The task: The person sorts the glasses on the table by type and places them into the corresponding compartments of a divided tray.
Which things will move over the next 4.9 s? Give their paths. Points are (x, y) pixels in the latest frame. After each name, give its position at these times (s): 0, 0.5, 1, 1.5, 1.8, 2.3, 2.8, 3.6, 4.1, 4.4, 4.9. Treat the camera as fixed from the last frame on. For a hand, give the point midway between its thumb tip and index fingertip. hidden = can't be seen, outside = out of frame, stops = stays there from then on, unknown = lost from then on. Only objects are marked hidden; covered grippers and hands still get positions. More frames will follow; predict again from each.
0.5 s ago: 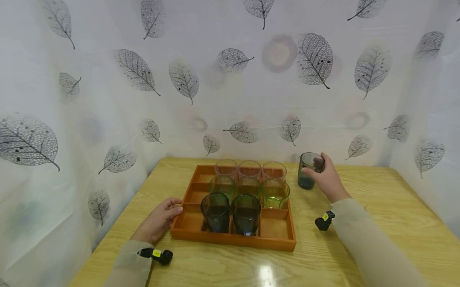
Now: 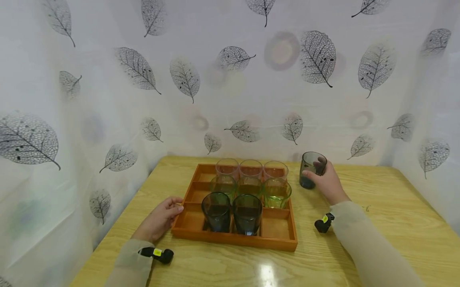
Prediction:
dark gray glass: (311, 170) (311, 172) (313, 174) (316, 175) (316, 176) (316, 177) (315, 176) (310, 182) (302, 190) (294, 198) (284, 209)
right hand: (312, 164) (313, 165) (314, 167) (316, 168) (317, 169) (317, 169) (316, 170) (310, 176) (301, 185) (294, 193) (283, 205)

